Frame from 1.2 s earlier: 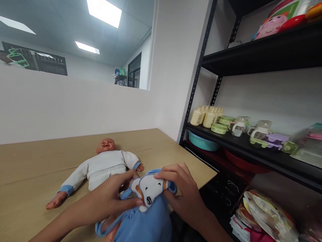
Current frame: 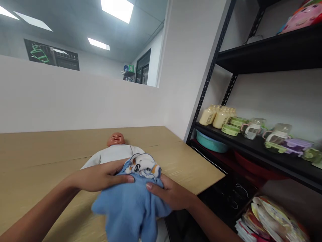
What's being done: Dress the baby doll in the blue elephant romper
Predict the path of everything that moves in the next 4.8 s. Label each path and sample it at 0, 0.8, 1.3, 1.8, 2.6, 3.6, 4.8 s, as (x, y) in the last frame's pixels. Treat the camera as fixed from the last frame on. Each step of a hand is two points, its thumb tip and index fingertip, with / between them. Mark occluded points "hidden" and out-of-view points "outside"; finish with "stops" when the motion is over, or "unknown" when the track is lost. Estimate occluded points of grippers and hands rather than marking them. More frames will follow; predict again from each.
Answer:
blue elephant romper: (133, 200) (135, 236) (135, 240) outside (116, 231) (112, 233) (122, 197)
left hand: (136, 180)/(135, 179) (127, 226)/(136, 221) unknown
right hand: (144, 188)/(138, 173) (145, 217)/(138, 209) (144, 214)/(130, 214) (132, 237)/(125, 216) (127, 232)/(119, 209) (116, 228)/(110, 199) (132, 177)/(128, 179)

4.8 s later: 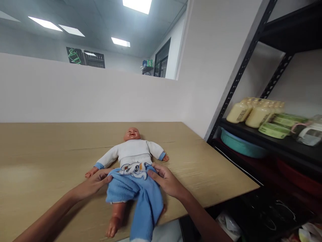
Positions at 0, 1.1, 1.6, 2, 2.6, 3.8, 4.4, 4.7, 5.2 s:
blue elephant romper: (137, 190) (142, 193) (143, 201) (143, 196) (143, 192) (155, 202) (155, 202) (154, 195) (151, 185)
right hand: (146, 172)/(142, 173) (156, 201)/(150, 188) (151, 211)/(147, 196) (155, 190)/(150, 182) (159, 186)/(152, 180) (163, 213)/(166, 195) (166, 217)/(166, 203) (165, 203)/(166, 189) (165, 183)/(165, 177)

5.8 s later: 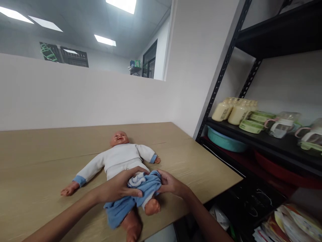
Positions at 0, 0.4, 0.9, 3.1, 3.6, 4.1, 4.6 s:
blue elephant romper: (136, 194) (132, 189) (124, 178) (123, 175) (118, 171) (119, 169) (120, 170)
left hand: (147, 195)/(151, 177) (119, 205)/(119, 180) (107, 165)/(107, 163) (98, 169)/(105, 162) (103, 156)/(107, 155) (110, 150)/(109, 154) (107, 150)/(107, 154)
right hand: (155, 191)/(151, 179) (146, 168)/(145, 171) (133, 157)/(133, 157) unknown

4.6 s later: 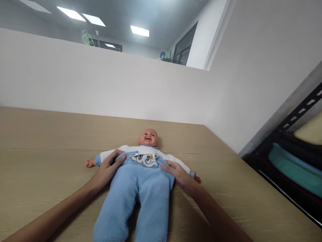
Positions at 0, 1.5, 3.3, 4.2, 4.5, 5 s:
baby doll: (143, 173) (135, 175) (141, 172) stops
left hand: (127, 155)/(127, 158) (112, 157)/(115, 155) (128, 152)/(124, 154) (120, 158)/(121, 150) (159, 161)/(161, 157) (168, 170)/(168, 168)
right hand: (161, 163)/(159, 167) (128, 159)/(121, 155) unknown

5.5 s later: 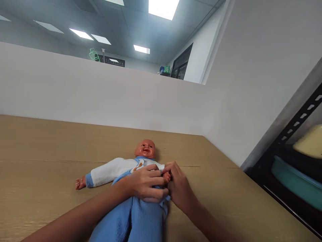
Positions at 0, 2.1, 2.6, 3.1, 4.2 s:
baby doll: (138, 194) hidden (138, 187) (136, 189) (139, 188)
blue elephant romper: (135, 210) (133, 202) (134, 201) (132, 202) (136, 202)
left hand: (165, 194)/(167, 195) (153, 159)/(155, 157) (150, 163)/(157, 158) (145, 161)/(153, 157) (113, 177)/(115, 178)

